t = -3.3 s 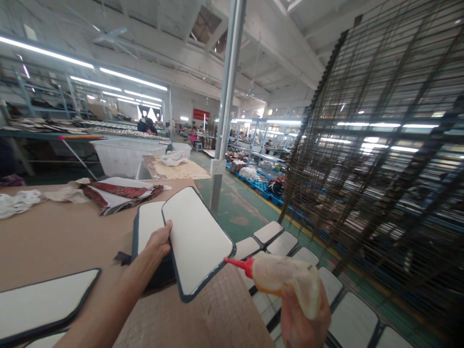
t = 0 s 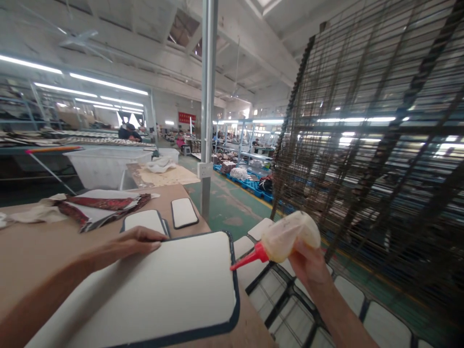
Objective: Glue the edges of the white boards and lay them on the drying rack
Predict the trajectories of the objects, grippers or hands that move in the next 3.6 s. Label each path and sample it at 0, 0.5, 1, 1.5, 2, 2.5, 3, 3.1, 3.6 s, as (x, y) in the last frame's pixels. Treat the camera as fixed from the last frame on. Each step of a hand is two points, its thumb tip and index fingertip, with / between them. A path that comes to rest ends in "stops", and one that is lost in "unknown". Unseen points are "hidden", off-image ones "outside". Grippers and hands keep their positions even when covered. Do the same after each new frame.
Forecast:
glue squeeze bottle with red nozzle: (286, 239) (292, 251) (294, 250) (295, 251) (288, 249) (276, 251) (265, 256) stops
white board with dark trim: (149, 292) (151, 288) (153, 285) (169, 276) (178, 272) (185, 269) (186, 274) (185, 275) (186, 278)
right hand: (295, 237)/(294, 226) (301, 251)/(295, 226) (303, 252)/(298, 227) (301, 250)/(307, 234) (294, 250)/(305, 237) (280, 251)/(293, 239) (270, 257)/(280, 244) (268, 259)/(279, 245) (271, 262)/(280, 246)

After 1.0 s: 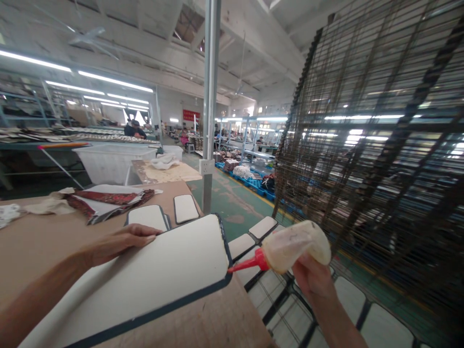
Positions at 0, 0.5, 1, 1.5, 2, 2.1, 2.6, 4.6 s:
glue squeeze bottle with red nozzle: (290, 246) (291, 248) (285, 245) (272, 247) (262, 252) (259, 254) (262, 255) (251, 265)
white board with dark trim: (152, 276) (168, 268) (177, 264) (184, 262) (184, 267) (184, 268) (184, 271) (187, 256)
left hand: (161, 239)/(169, 237) (166, 242)/(172, 241) (174, 247)/(183, 244) (180, 248)/(188, 245) (183, 247)/(190, 245) (184, 246)/(190, 245) (184, 243)/(185, 247) (186, 232)/(183, 233)
right hand: (299, 249)/(296, 225) (297, 247)/(305, 232) (290, 247)/(302, 235) (277, 248)/(290, 236) (266, 253)/(277, 241) (264, 255)/(276, 241) (267, 257)/(277, 242) (251, 271)/(262, 252)

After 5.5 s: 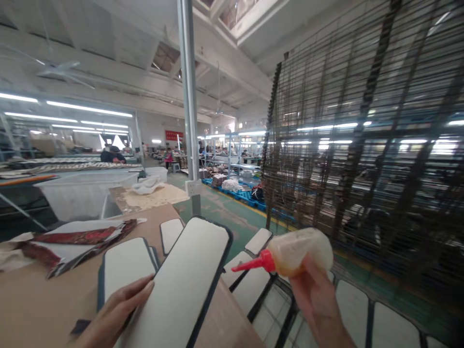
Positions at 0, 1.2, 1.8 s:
glue squeeze bottle with red nozzle: (296, 253) (290, 245) (259, 270)
white board with dark trim: (178, 288) (182, 298) (189, 303)
left hand: (159, 284)/(161, 280) (147, 303)/(149, 293) (180, 289)/(176, 288)
right hand: (306, 249)/(300, 233) (301, 249)/(297, 226) (264, 270)/(266, 253)

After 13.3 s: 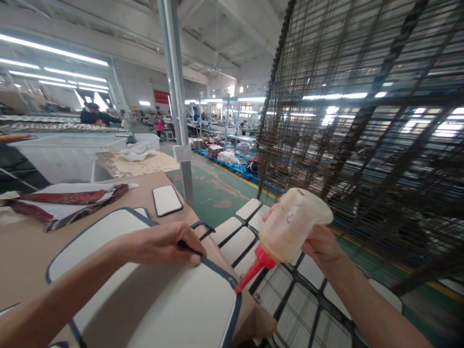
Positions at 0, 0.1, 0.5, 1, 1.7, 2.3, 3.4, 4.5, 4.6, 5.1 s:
glue squeeze bottle with red nozzle: (290, 227) (289, 223) (294, 227) (302, 229) (317, 251) (324, 256) hidden (300, 234) (299, 234) (297, 244)
white board with dark trim: (163, 309) (161, 308) (155, 302) (162, 299) (174, 294) (173, 284) (190, 267) (200, 267) (199, 267) (198, 275)
right hand: (302, 227)/(282, 204) (303, 227)/(284, 200) (309, 234)/(291, 198) (318, 239)/(303, 201) (339, 260)/(317, 212) (343, 265)/(320, 221) unknown

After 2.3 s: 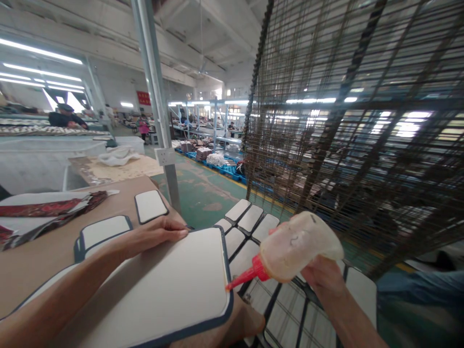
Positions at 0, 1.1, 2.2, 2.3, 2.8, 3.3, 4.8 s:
glue squeeze bottle with red nozzle: (295, 247) hidden (275, 229) (274, 229) (272, 239) (272, 246) (274, 261)
white board with dark trim: (149, 292) (171, 273) (181, 271) (180, 271) (178, 280) (179, 280) (183, 263)
left hand: (190, 233)/(183, 250) (183, 227)/(185, 235) (181, 234)/(184, 238) (181, 234)/(182, 239) (186, 231)/(184, 233) (189, 220)/(188, 223) (183, 210)/(187, 210)

